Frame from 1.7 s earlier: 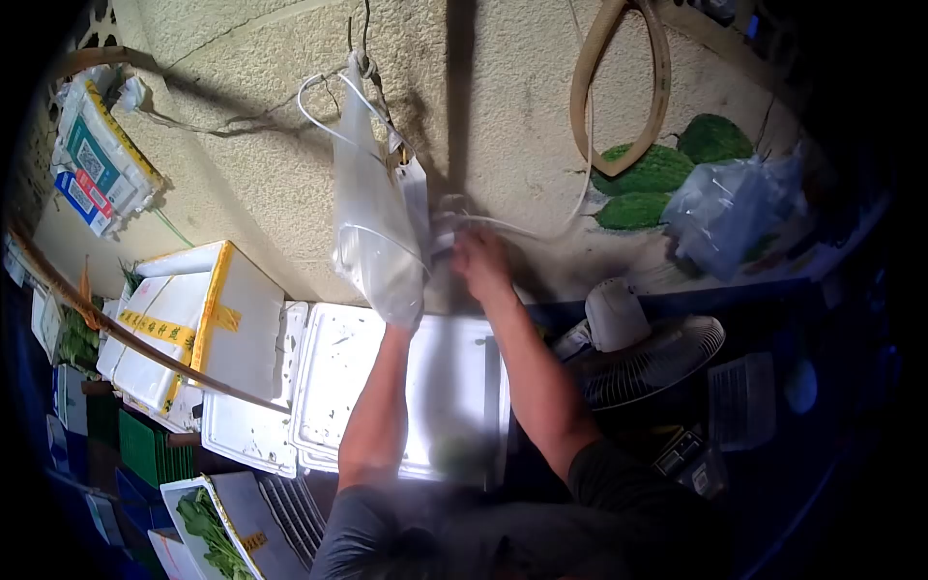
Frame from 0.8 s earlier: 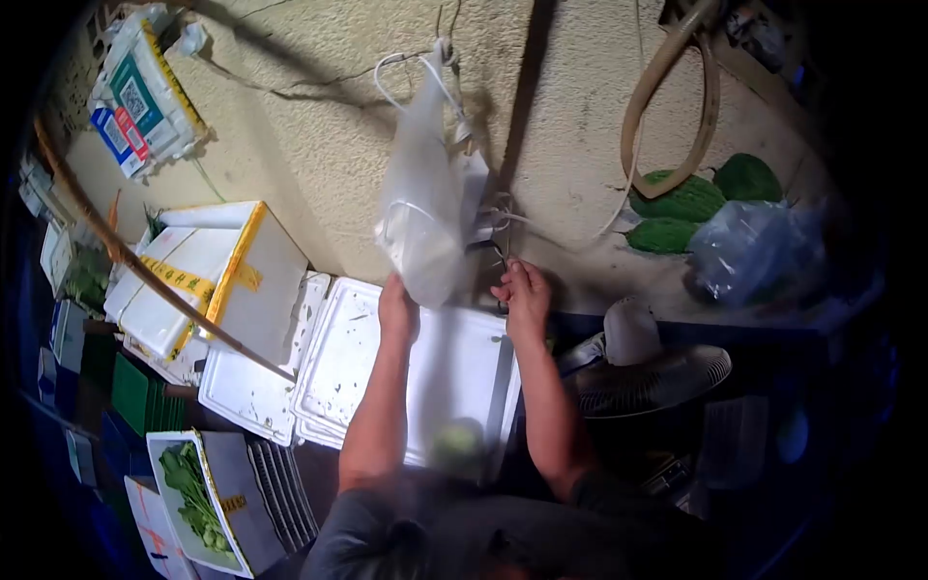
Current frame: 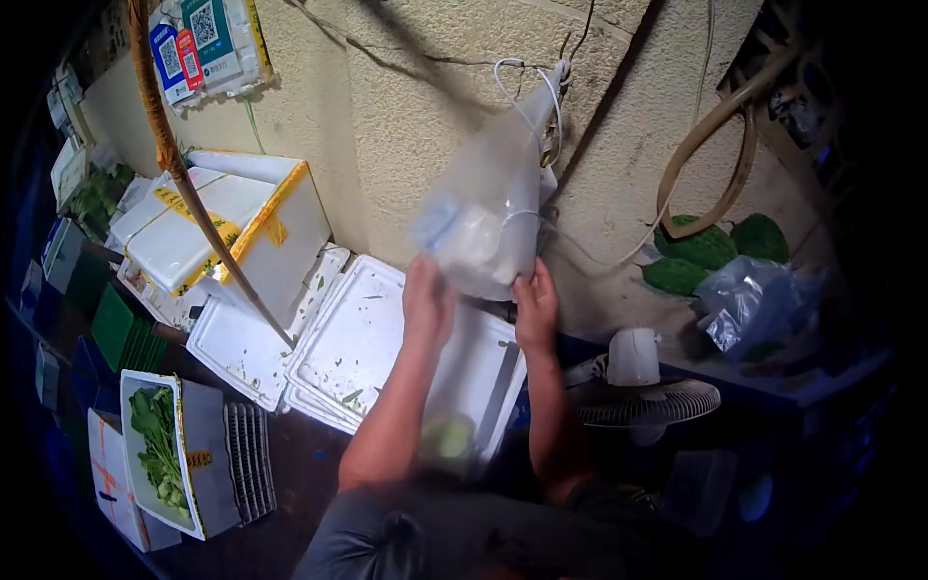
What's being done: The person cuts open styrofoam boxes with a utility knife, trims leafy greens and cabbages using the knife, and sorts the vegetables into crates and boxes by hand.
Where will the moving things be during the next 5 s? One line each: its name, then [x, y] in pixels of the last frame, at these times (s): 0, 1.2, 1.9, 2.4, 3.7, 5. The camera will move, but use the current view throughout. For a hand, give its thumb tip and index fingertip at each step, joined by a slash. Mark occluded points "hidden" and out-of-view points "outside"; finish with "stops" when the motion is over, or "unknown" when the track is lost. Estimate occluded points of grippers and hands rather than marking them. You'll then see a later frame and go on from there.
long-stemmed leafy green sprig: hidden hidden hidden [138, 472] [138, 472] [125, 416]
small bunch of thin green stalks: hidden hidden hidden hidden [146, 464] [149, 484]
left hand: [430, 260]/[436, 245] [373, 436]/[378, 441] [259, 549]/[267, 551] [224, 562]/[230, 562] [155, 477]/[152, 476] [154, 497]/[158, 499]
right hand: [517, 278]/[525, 254] [446, 404]/[442, 404] [231, 483]/[235, 480] [172, 488]/[176, 489] [164, 398]/[166, 392] [138, 421]/[134, 417]

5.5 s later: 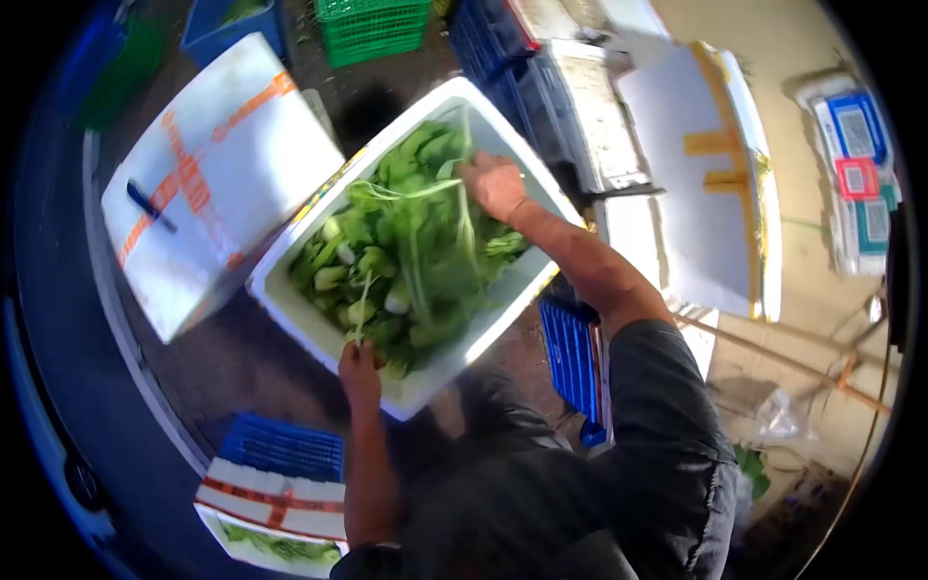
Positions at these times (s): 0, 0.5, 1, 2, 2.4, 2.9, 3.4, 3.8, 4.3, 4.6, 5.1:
long-stemmed leafy green sprig: [428, 181] [599, 262] [698, 384] [685, 355] stops
large broad green leaf: [423, 246] [423, 246] [423, 246] [429, 239] [617, 325] [646, 297] [645, 266] stops
small bunch of thin green stalks: [361, 312] [379, 295] [402, 324] [339, 359] [398, 303] [422, 316] [409, 315] [371, 277] [341, 305] [304, 276] [305, 270]
left hand: [366, 342]/[372, 351] [387, 304]/[386, 314] [397, 290]/[400, 297] [335, 331]/[345, 333] [414, 306]/[418, 313] [435, 318]/[436, 324] [422, 305]/[423, 313] [391, 293]/[395, 298] [368, 322]/[370, 321] [325, 288]/[327, 286] [322, 270]/[311, 268]
right hand: [476, 179]/[465, 170] [609, 347]/[607, 344] [675, 392]/[674, 401] [436, 325]/[438, 326] [581, 396]/[574, 389] [620, 312]/[611, 317] [630, 297]/[628, 298] [555, 333]/[552, 329] [440, 234]/[454, 221] [492, 219]/[496, 215] [507, 207]/[512, 209]

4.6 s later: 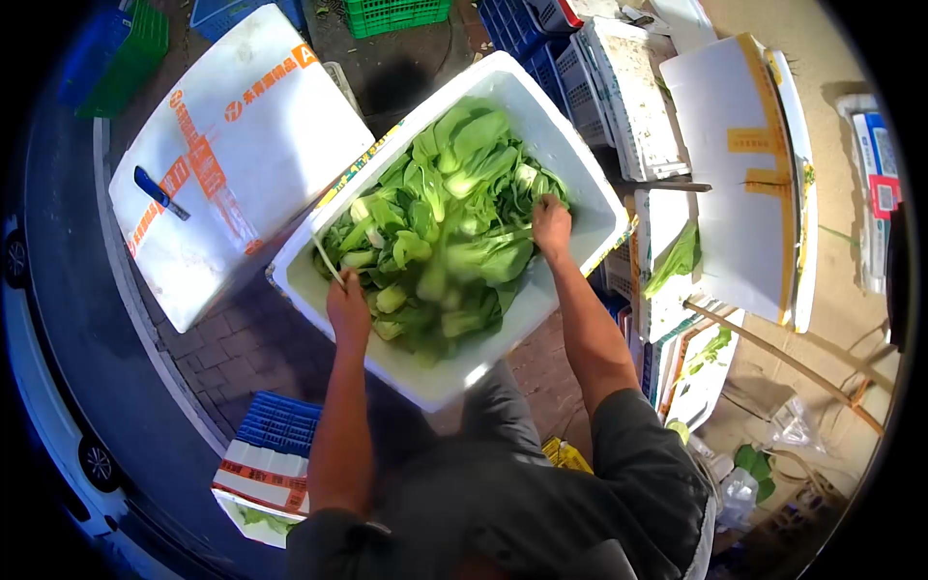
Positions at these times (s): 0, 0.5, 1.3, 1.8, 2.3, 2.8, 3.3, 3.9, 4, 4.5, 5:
small bunch of thin green stalks: [331, 264] [331, 256] [433, 262] [356, 341] [202, 358] [85, 334] [55, 225] [84, 62] hidden hidden hidden
left hand: [354, 277]/[355, 274] [349, 256]/[337, 254] [438, 313]/[439, 299] [351, 389]/[356, 362] [203, 386]/[215, 377] [98, 346]/[102, 341] [59, 239]/[61, 238] [85, 54]/[89, 52] unknown
right hand: [533, 205]/[536, 201] [548, 193]/[553, 195] [444, 328]/[449, 319] [374, 374]/[373, 369] [223, 390]/[224, 382] [87, 362]/[88, 351] [55, 250]/[61, 242] [66, 114]/[80, 105] [71, 119]/[85, 114] [144, 257]/[160, 270] [191, 299]/[210, 319]

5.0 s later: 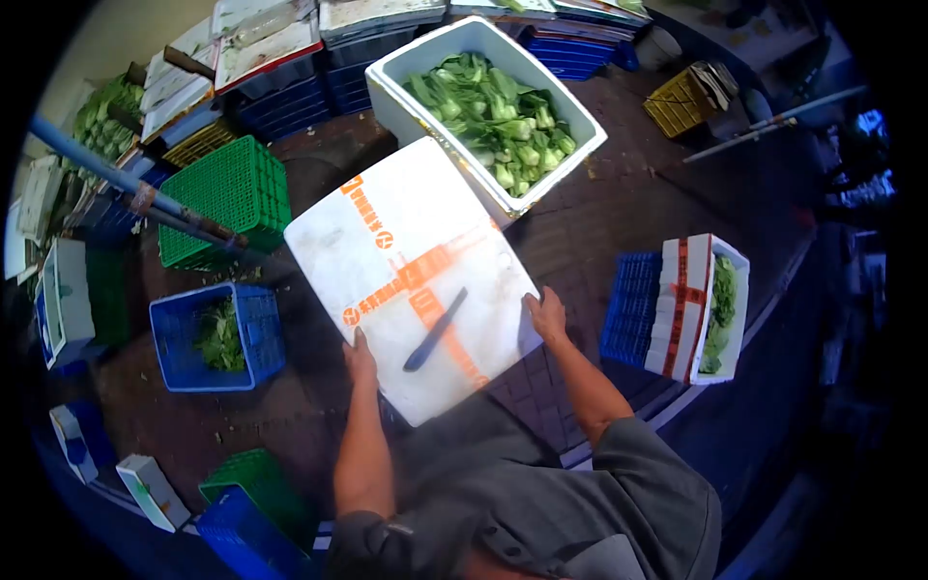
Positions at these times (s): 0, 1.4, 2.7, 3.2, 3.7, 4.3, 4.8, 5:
open foam box of bok choy: [486, 116] [486, 116] [587, 145] stops
white foam box with orange tape: [413, 283] [377, 293] stops
white foam lid with orange tape: [412, 275] [367, 294] stops
blue utility knife: [434, 331] [434, 331] [434, 331] [434, 331] [374, 344] [397, 318] [437, 283] [478, 248]
left hand: [357, 331]/[348, 339] [374, 269]/[368, 266] [570, 196]/[544, 189] [330, 375]/[326, 375] [308, 396]/[299, 399] [314, 394]/[300, 398] [313, 394]/[298, 401] [313, 364]/[300, 372]
right hand: [529, 297]/[545, 289] [575, 224]/[585, 216] [661, 188]/[667, 183] [369, 324]/[361, 316] [347, 369]/[353, 359] [375, 327]/[381, 320] [423, 283]/[422, 280] [471, 237]/[469, 237]

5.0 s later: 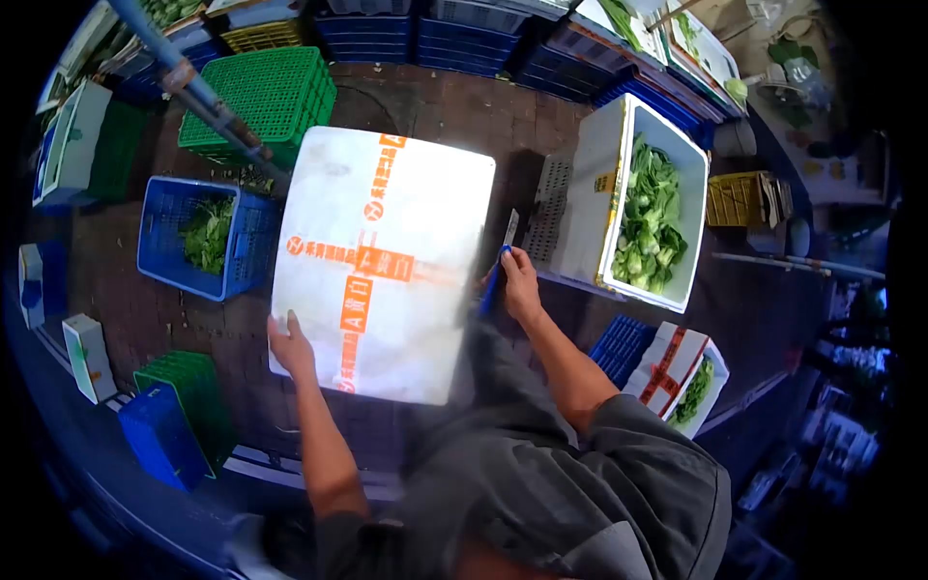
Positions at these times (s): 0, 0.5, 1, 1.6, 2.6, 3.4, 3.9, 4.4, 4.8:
white foam box with orange tape: [384, 265] [405, 249] [417, 249] [412, 250] [393, 258] [376, 274] stops
white foam lid with orange tape: [377, 261] [399, 241] [409, 240] [406, 244] [386, 255] [376, 268] stops
blue utility knife: [499, 261] [521, 227] [508, 193] [507, 189] [477, 334] [462, 390] [437, 427] [343, 409] [266, 393]
left hand: [293, 314]/[276, 316] [509, 159]/[495, 148] [499, 164]/[486, 153] [500, 164]/[486, 153] [431, 240]/[412, 221] [352, 483]/[349, 485] [324, 472]/[326, 473] [271, 473]/[274, 471] [280, 492]/[286, 493]
right hand: [502, 254]/[498, 252] [520, 225]/[515, 223] [508, 197]/[505, 193] [509, 194]/[505, 196] [477, 335]/[472, 333] [462, 393]/[459, 389] [436, 418]/[433, 416] [354, 398]/[353, 397] [270, 383]/[270, 382]

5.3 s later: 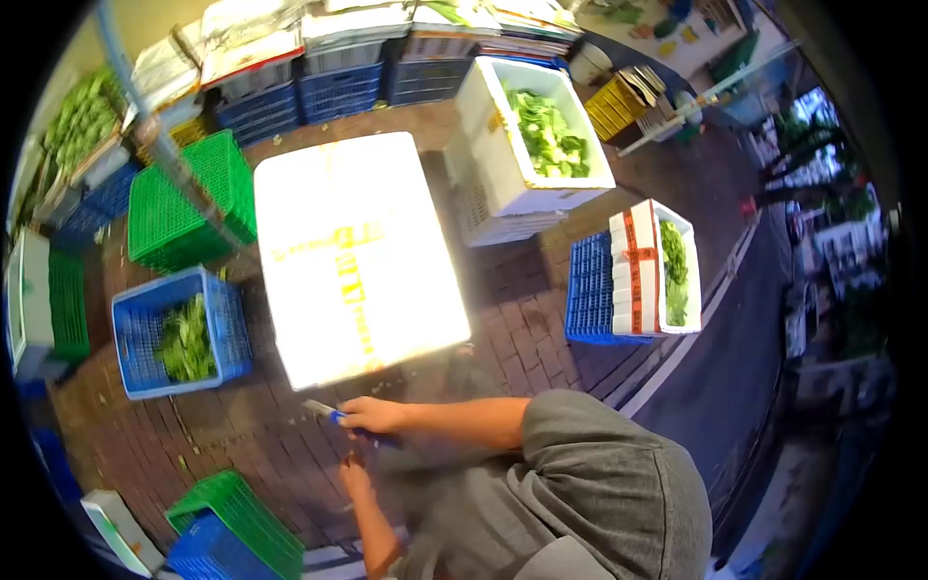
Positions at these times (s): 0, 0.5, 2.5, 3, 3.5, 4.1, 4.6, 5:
white foam box with orange tape: [360, 261] [363, 256] hidden hidden hidden [355, 240] [357, 215] [351, 233]
white foam lid with orange tape: [358, 254] [340, 250] hidden hidden hidden [355, 269] [352, 244] [213, 266]
blue utility knife: [345, 420] [514, 264] [283, 154] [302, 150] [347, 139] [418, 139] [453, 148] [394, 119]
left hand: [351, 452]/[357, 451] [382, 336]/[396, 324] unknown
right hand: [341, 421]/[347, 428] [517, 269]/[515, 278] [288, 150]/[284, 158] [306, 146]/[304, 154] [352, 135]/[346, 143] [425, 133]/[421, 141] [453, 145]/[451, 150] [396, 119]/[389, 121]

